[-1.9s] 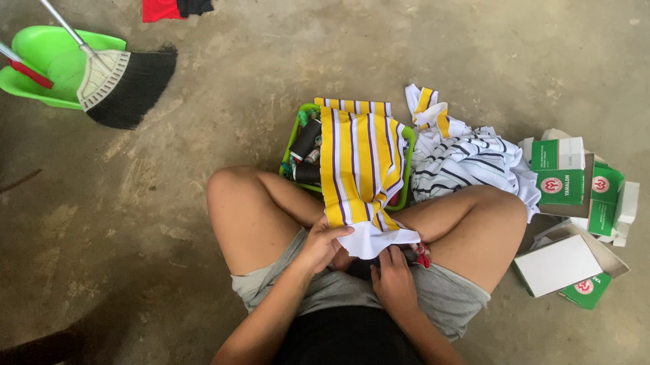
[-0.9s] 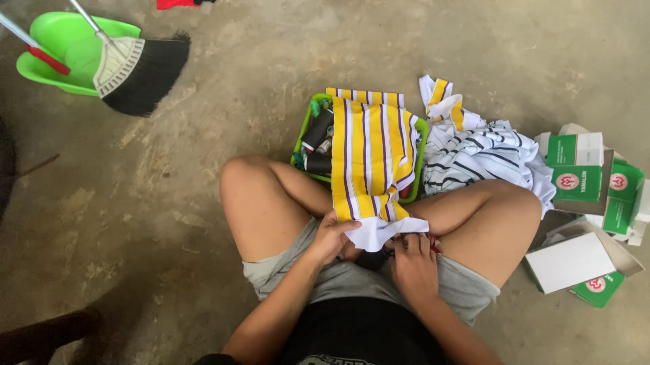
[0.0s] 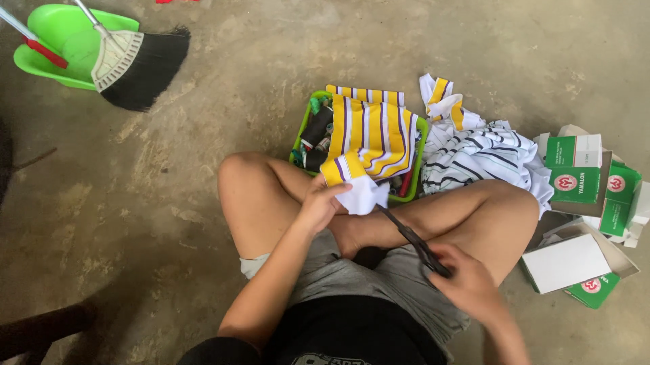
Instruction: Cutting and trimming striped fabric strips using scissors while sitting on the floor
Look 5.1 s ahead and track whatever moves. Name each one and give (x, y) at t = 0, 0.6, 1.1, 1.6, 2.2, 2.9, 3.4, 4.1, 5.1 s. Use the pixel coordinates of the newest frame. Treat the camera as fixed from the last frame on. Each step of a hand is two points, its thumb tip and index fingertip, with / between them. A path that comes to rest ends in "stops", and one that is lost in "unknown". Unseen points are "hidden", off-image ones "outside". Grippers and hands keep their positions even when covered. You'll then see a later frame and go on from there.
yellow, white and purple striped fabric: (370, 147) (374, 153) (379, 182) (377, 178) (378, 180) (378, 177) (378, 181) (380, 170) (380, 154)
large black-handled scissors: (414, 240) (496, 230) (430, 214) (493, 229) (500, 228) (492, 220) (455, 209) (446, 197) (476, 182)
left hand: (350, 187)/(348, 167) (360, 193)/(371, 184) (378, 237)/(388, 236) (349, 229)/(328, 192) (349, 249)/(366, 242) (344, 253)/(366, 220) (342, 252)/(370, 243) (346, 223)/(366, 214) (366, 190)/(365, 149)
right hand: (430, 275)/(428, 250) (462, 275)/(458, 258) (411, 233)/(411, 228) (439, 240)/(453, 232) (442, 245)/(458, 238) (439, 244)/(454, 237) (431, 244)/(443, 236) (422, 221)/(438, 212) (448, 207)/(468, 198)

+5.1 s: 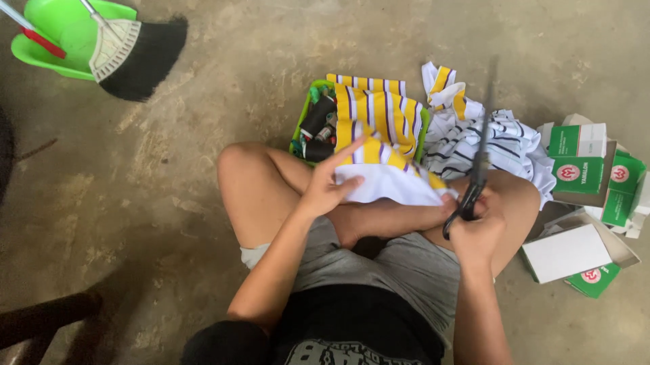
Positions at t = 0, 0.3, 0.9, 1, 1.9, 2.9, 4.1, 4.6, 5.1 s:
yellow, white and purple striped fabric: (380, 144) (380, 165) (384, 123) (384, 123) (377, 123) stops
large black-handled scissors: (477, 172) (461, 192) (405, 235) (396, 234) (387, 245) stops
left hand: (365, 180)/(365, 138) (350, 235)/(377, 223) (375, 146)/(372, 107) (371, 143)/(376, 105) (363, 146)/(365, 118) (367, 158)/(378, 122) (370, 163)/(378, 131) stops
right hand: (448, 197)/(469, 188) (437, 224)/(452, 214) (406, 290)/(408, 254) (409, 291)/(394, 260) (407, 296)/(388, 271) (403, 295)/(391, 261) (402, 293)/(384, 271) (402, 292)/(385, 265) (403, 291)/(384, 263)

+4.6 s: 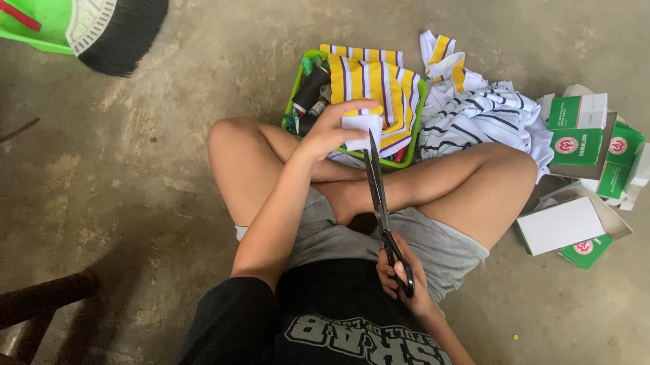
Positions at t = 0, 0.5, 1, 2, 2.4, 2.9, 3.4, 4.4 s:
large black-handled scissors: (383, 217) (386, 215) (386, 214) (387, 211) (386, 210) (385, 209) (389, 197) (383, 203)
left hand: (366, 137)/(379, 108) (367, 136)/(378, 103) (370, 146)/(379, 109) (377, 161)/(385, 108) (375, 163)/(384, 109) (378, 148)/(386, 101) (382, 161)/(382, 92) (374, 137)/(375, 92)
right hand: (397, 264)/(381, 239) (399, 263)/(380, 237) (399, 262)/(383, 239) (384, 257)/(383, 234) (379, 255)/(383, 232) (391, 264)/(386, 227) (391, 259)/(389, 208) (385, 256)/(382, 215)

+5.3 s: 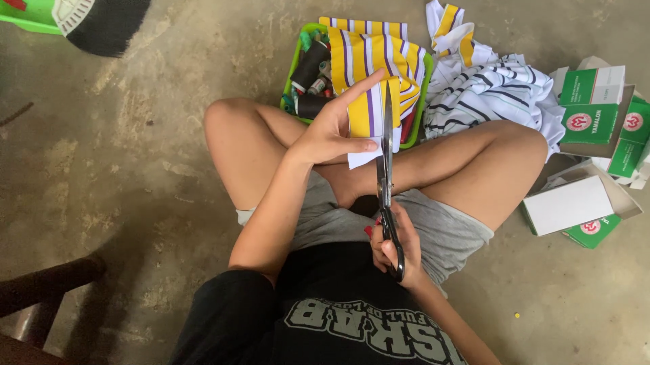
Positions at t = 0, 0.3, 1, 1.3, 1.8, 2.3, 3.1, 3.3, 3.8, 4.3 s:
left hand: (379, 149)/(381, 74) (379, 151)/(380, 72) (374, 124)/(379, 78) (379, 146)/(382, 71) (385, 153)/(379, 65) (380, 154)/(378, 67) (378, 151)/(379, 78) (370, 120)/(377, 79) (371, 144)/(381, 67) (382, 162)/(379, 73)

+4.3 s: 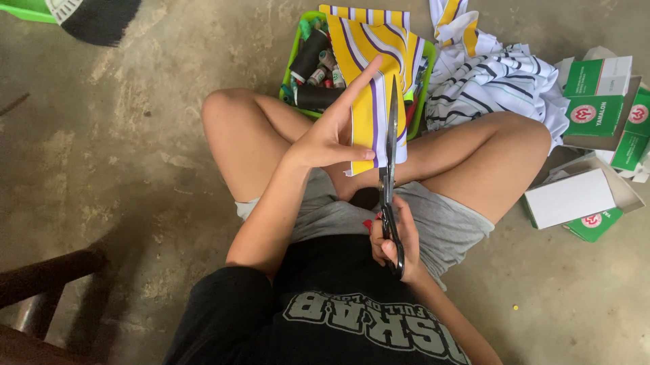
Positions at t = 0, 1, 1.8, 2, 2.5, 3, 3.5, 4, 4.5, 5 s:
yellow, white and purple striped fabric: (376, 79) (369, 62) (374, 79) (374, 80) (374, 80) (373, 81) (369, 61) (372, 75) stops
left hand: (381, 153)/(380, 61) (368, 96)/(377, 75) (387, 131)/(379, 57) (387, 134)/(379, 60) (387, 134)/(380, 61) (387, 138)/(380, 62) (371, 99)/(377, 69) (382, 132)/(378, 48) (384, 140)/(377, 54) (384, 140)/(374, 53)

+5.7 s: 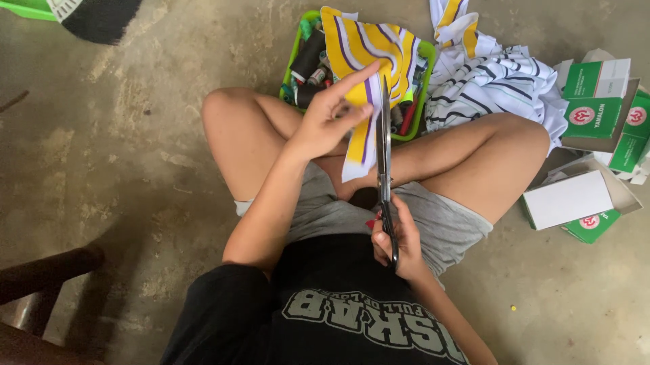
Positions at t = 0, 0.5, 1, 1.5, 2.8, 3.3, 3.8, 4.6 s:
yellow, white and purple striped fabric: (368, 67) (369, 69) (372, 78) (372, 80) (365, 68) (364, 73) (370, 82) (367, 84)
left hand: (370, 107)/(376, 67) (377, 126)/(374, 48) (383, 144)/(377, 54) (382, 151)/(368, 49) (357, 105)/(364, 69) (373, 130)/(365, 56) (388, 148)/(377, 63) (383, 152)/(370, 67)
right hand: (378, 235)/(387, 194) (382, 242)/(384, 195) (383, 248)/(387, 194) (384, 249)/(386, 195) (377, 236)/(384, 198) (376, 242)/(381, 196) (379, 242)/(384, 191) (375, 238)/(383, 196)

